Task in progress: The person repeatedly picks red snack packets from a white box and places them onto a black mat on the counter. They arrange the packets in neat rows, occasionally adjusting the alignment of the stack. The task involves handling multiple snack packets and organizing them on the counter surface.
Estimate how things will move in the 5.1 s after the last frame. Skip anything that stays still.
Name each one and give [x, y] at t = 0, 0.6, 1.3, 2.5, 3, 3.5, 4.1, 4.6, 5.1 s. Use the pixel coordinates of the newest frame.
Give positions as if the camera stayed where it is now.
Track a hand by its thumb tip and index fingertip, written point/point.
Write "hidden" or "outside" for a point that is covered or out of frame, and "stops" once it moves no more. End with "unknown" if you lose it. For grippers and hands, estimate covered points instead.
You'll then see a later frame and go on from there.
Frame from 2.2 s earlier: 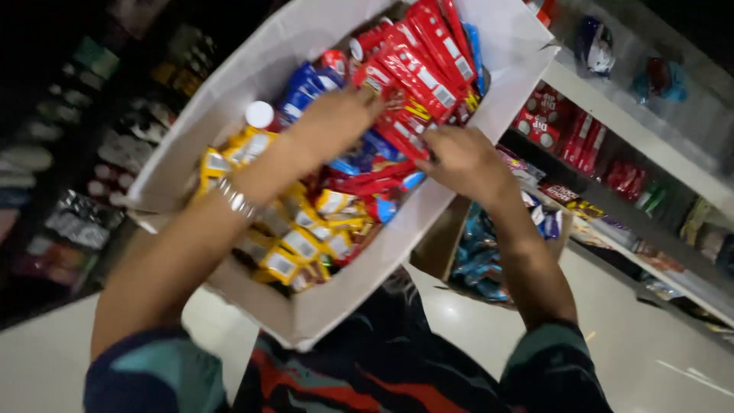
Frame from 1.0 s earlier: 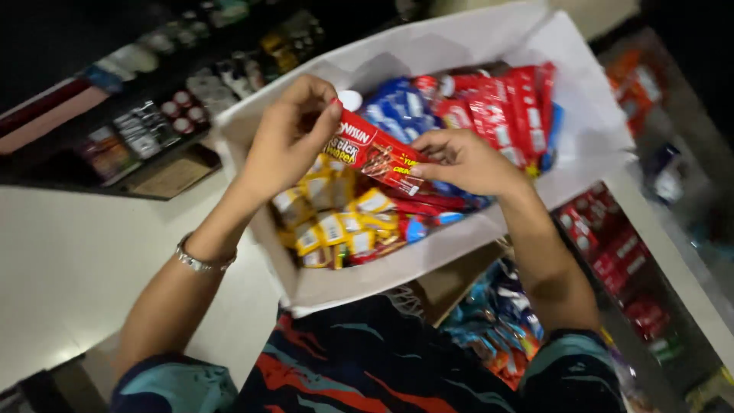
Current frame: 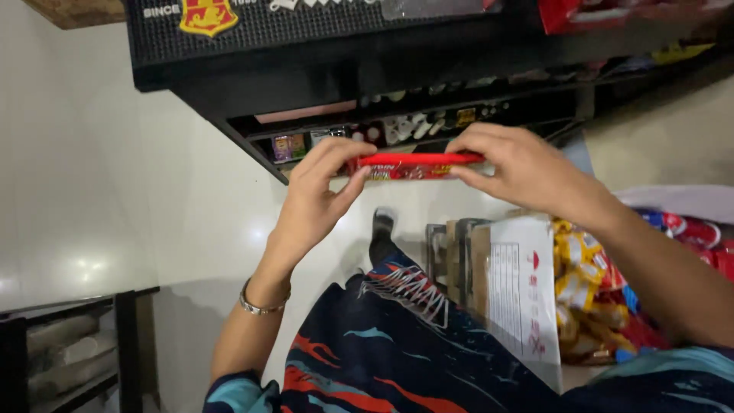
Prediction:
red Nissin wafer packet: [413, 166] [414, 74] [407, 100] [356, 102] stops
left hand: [370, 172]/[370, 149] [378, 93]/[377, 75] [383, 118]/[396, 71] [482, 334]/[510, 332] [498, 395]/[532, 404] outside [696, 377]/[725, 360] [711, 349]/[733, 337] outside
right hand: [452, 178]/[451, 156] [447, 99]/[453, 80] [427, 123]/[416, 76] [474, 345]/[490, 338] outside outside outside outside outside

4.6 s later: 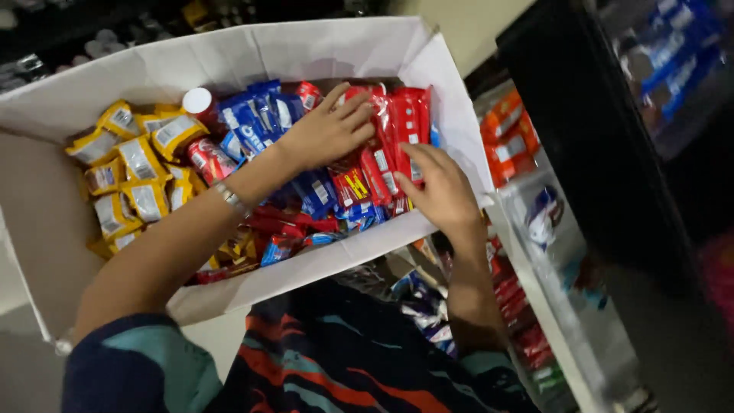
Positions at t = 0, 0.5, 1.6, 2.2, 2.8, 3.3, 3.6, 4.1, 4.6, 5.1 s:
red Nissin wafer packet: outside outside outside outside outside [236, 34] [226, 19] outside stops
red Nissin wafer packet: [374, 158] [342, 160] [95, 125] [91, 107] [141, 59] [196, 71] [184, 62] [163, 15] [131, 2] outside
left hand: [354, 135]/[368, 120] [305, 159]/[310, 137] [83, 146]/[63, 118] outside outside [192, 40]/[201, 24] [184, 24]/[184, 9] outside [102, 30]/[105, 21] [14, 100]/[15, 77]
right hand: [399, 175]/[406, 142] [362, 170]/[362, 150] [163, 147]/[148, 113] [168, 117]/[136, 84] [207, 71]/[173, 40] [249, 86]/[229, 55] [251, 82]/[232, 55] [204, 43]/[198, 8] [170, 31]/[171, 8] [84, 130]/[89, 106]

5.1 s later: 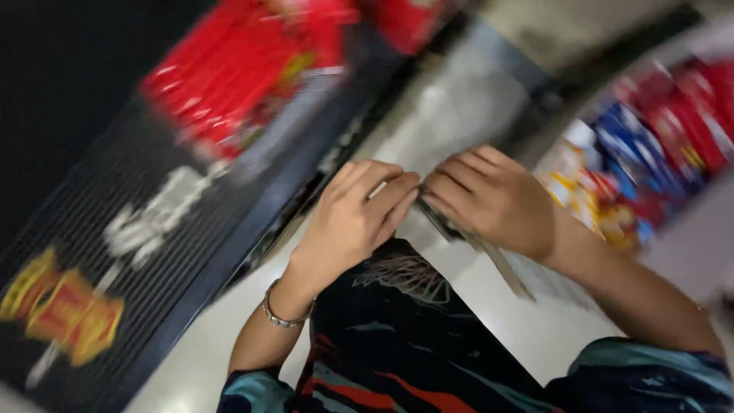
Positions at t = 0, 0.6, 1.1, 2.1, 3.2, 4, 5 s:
red Nissin wafer packet: hidden [652, 95] [652, 95] outside [594, 200] [600, 209] [583, 253]
left hand: [412, 199]/[415, 181] [607, 286]/[657, 265] [724, 194]/outside outside [600, 247]/[588, 206] [567, 234]/[564, 230] [724, 294]/outside
right hand: [433, 199]/[433, 179] [656, 308]/[672, 299] outside outside [698, 196]/[710, 153] [633, 173]/[622, 162] outside

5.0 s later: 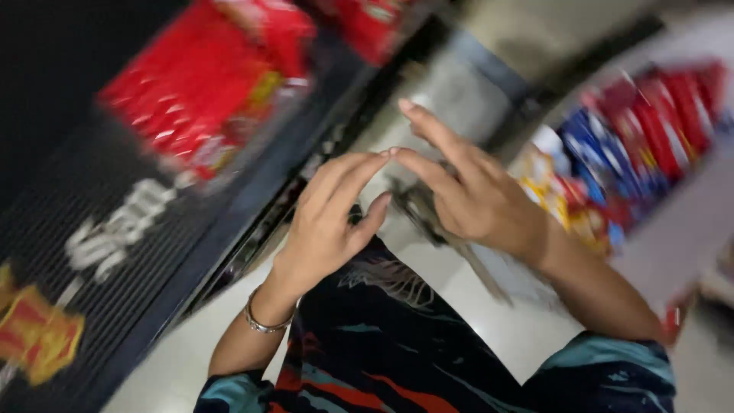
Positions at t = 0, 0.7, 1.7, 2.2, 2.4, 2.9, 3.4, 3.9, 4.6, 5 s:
red Nissin wafer packet: hidden hidden outside [703, 203] [669, 213] [693, 260] [632, 220] [678, 259] [454, 392] outside
left hand: [389, 198]/[384, 158] [558, 275]/[624, 274] [658, 261]/[680, 242] [663, 257]/[684, 231] [664, 230]/[707, 206] [678, 262]/[712, 242] [613, 208]/[614, 187] [645, 302]/[683, 285] outside outside
right hand: [438, 180]/[398, 151] [650, 362]/[645, 327] outside [710, 238]/[714, 218] [695, 256]/[696, 229] [698, 235]/[699, 198] [661, 252]/[663, 220] [666, 264]/[679, 224] [470, 388]/[520, 326] [256, 398]/[258, 356]

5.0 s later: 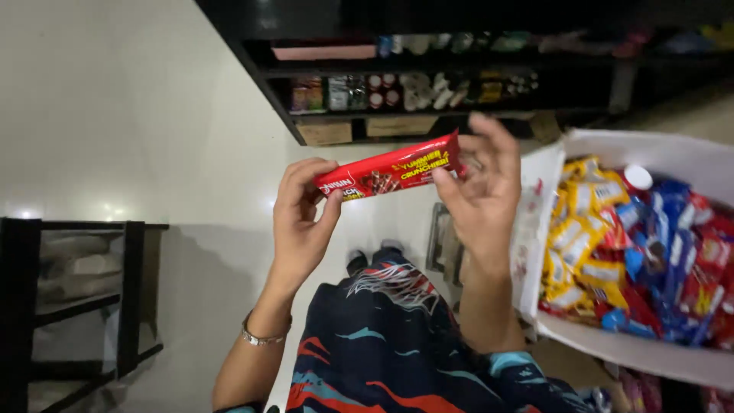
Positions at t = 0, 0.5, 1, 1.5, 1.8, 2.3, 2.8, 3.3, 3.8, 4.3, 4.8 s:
red Nissin wafer packet: [388, 170] [365, 29] [360, 42] [366, 52] [422, 160] stops
red Nissin wafer packet: hidden hidden hidden hidden hidden hidden [620, 220] [620, 220] [644, 271] [634, 289] [644, 281]
left hand: [341, 193]/[333, 165] [302, 31]/outside [307, 12]/outside [329, 46]/[325, 17] [350, 55]/[348, 3] [445, 264]/[476, 248] outside [691, 395]/outside outside outside outside
right hand: [441, 167]/[473, 127] [398, 24]/outside [370, 22]/[378, 4] [358, 29]/[364, 8] [380, 78]/[387, 61] [460, 284]/[464, 283] outside outside outside outside outside

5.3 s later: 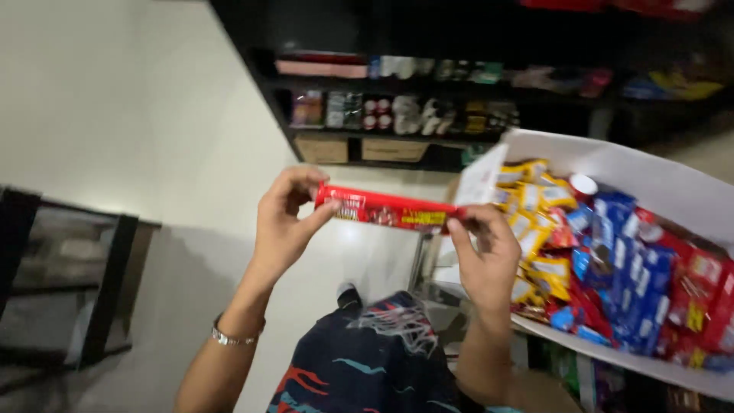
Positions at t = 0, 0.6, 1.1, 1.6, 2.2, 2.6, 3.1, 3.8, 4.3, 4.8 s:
red Nissin wafer packet: [388, 210] [331, 113] [368, 85] [329, 124] [291, 145] hidden hidden hidden hidden hidden
red Nissin wafer packet: hidden hidden hidden hidden hidden hidden [602, 360] [602, 360] [589, 389] outside
left hand: [338, 205]/[326, 181] [255, 103]/[231, 74] [296, 79]/[293, 57] [287, 131]/[280, 104] [289, 211]/[291, 165] [277, 359]/[290, 360] outside outside outside outside
right hand: [452, 227]/[461, 217] [358, 98]/[367, 71] [387, 80]/[398, 52] [338, 140]/[356, 110] [316, 215]/[338, 189] [298, 352]/[329, 359] outside outside outside outside

